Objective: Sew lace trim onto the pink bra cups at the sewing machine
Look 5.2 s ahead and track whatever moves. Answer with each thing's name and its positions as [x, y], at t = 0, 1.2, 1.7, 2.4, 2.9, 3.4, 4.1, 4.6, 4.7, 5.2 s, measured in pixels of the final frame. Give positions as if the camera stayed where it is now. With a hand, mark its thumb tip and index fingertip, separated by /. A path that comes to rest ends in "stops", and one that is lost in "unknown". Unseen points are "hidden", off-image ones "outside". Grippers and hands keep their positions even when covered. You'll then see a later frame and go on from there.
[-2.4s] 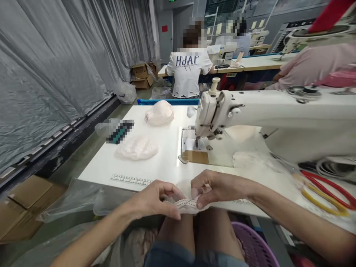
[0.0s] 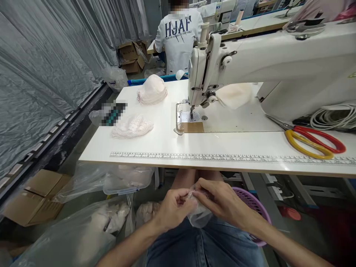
pale pink lace cup piece: [192, 204] [183, 211] [181, 214] [186, 220] [185, 218] [186, 217] stops
sheer pale lace cup piece: [200, 214] [182, 220] [179, 220] [185, 226] [183, 224] [184, 221] [188, 223] [186, 223] [183, 222] [185, 220]
left hand: [197, 197]/[203, 201] [185, 213]/[181, 213] [181, 221]/[181, 217] [181, 223]/[181, 221] [183, 221]/[181, 219] [186, 215]/[183, 215] [186, 225]/[185, 218] [186, 223]/[182, 220] [186, 222]/[182, 219] [189, 222]/[187, 217]
right hand: [195, 192]/[200, 198] [189, 212]/[193, 213] [189, 216]/[190, 218] [198, 222]/[197, 225] [198, 220]/[196, 221] [198, 215]/[197, 220] [196, 218]/[195, 223] [200, 220]/[197, 221] [198, 222]/[195, 221] [198, 219]/[199, 219]

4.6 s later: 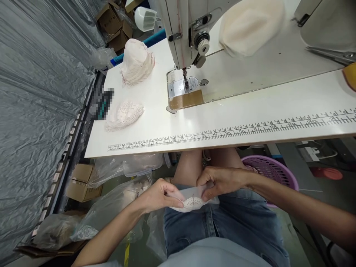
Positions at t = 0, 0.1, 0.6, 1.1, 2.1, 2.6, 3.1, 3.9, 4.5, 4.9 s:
right hand: [203, 203]/[201, 203] [201, 206]/[199, 202] [200, 202]/[203, 201] [199, 204]/[203, 203] [198, 200]/[208, 200] [196, 206]/[204, 206] [194, 206]/[199, 205] [198, 205]/[203, 205] [202, 208]/[201, 207] [203, 207]/[204, 208]

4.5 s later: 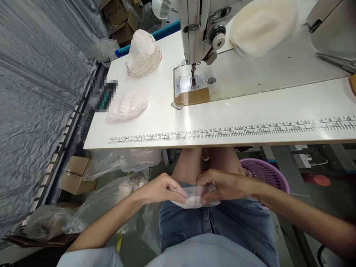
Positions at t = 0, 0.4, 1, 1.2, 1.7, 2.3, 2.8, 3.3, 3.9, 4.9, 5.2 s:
pale pink lace cup piece: [192, 200] [191, 199] [190, 200] [190, 200] [188, 199] [183, 199] [181, 196] [184, 200] [181, 197] stops
sheer pale lace cup piece: [196, 198] [193, 198] [193, 198] [192, 198] [190, 198] [192, 196] [190, 192] [194, 198] [188, 194] [187, 195] [189, 192]
left hand: [188, 203]/[190, 199] [187, 205]/[189, 200] [186, 205]/[186, 200] [187, 205]/[186, 201] [184, 203]/[183, 199] [173, 201]/[172, 198] [172, 199]/[171, 197] [174, 202]/[175, 197] [175, 201]/[178, 196] [178, 200]/[179, 194] [176, 200]/[181, 191]
right hand: [202, 204]/[201, 203] [203, 204]/[203, 205] [205, 207]/[203, 204] [203, 203]/[204, 203] [202, 205]/[200, 203] [215, 206]/[206, 199] [209, 190]/[211, 193] [206, 186]/[212, 197] [190, 197]/[189, 200] [189, 197]/[191, 197] [191, 193]/[196, 192]

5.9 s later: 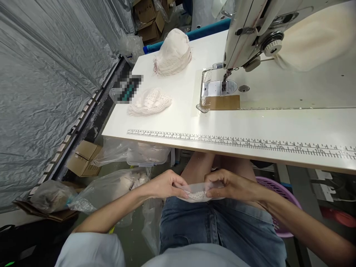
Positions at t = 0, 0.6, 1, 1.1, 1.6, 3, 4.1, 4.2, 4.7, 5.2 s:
pale pink lace cup piece: [196, 195] [194, 199] [196, 145] [216, 138] [242, 105] [233, 125] [243, 123] stops
sheer pale lace cup piece: [199, 193] [205, 204] [284, 112] [312, 99] [355, 100] stops
left hand: [191, 199]/[193, 195] [193, 199]/[190, 197] [234, 140]/[226, 136] [253, 127]/[241, 126] [221, 117]/[222, 123] [213, 139]/[221, 143] [224, 137]/[232, 141] [224, 137]/[232, 141] [225, 134]/[230, 142] [228, 135]/[232, 141]
right hand: [207, 195]/[211, 198] [208, 188]/[221, 199] outside/[346, 85] [330, 85]/[330, 57] [268, 116]/[272, 126] [293, 155]/[273, 158] [258, 151]/[259, 143] [253, 149]/[251, 141] [261, 154]/[254, 146] unknown

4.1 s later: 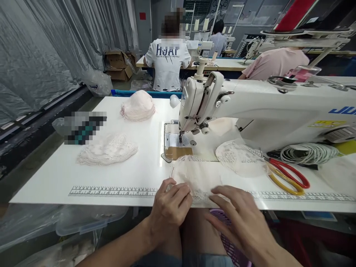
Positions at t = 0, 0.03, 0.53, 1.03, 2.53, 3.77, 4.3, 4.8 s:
pale pink lace cup piece: [196, 179] [196, 179] [196, 179] [196, 178] [192, 176] [190, 176] [184, 149] [180, 140]
left hand: [185, 194]/[192, 197] [186, 194]/[192, 197] [185, 191]/[190, 197] [188, 192]/[192, 197] [188, 201]/[191, 203] [191, 198]/[188, 189] [182, 179]/[185, 155] [181, 156]/[180, 143]

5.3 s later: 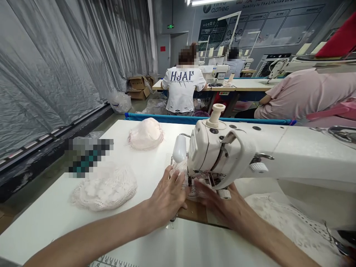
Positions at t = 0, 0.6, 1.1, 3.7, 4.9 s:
pale pink lace cup piece: [188, 182] [189, 184] [188, 180] outside outside
sheer pale lace cup piece: [284, 224] [284, 224] [284, 224] [277, 230] outside
left hand: [189, 198]/[189, 186] [182, 196]/[182, 202] [179, 181]/[182, 185] outside outside
right hand: [205, 192]/[195, 184] [202, 206]/[195, 202] [203, 204]/[197, 190] [280, 264]/[269, 263] outside

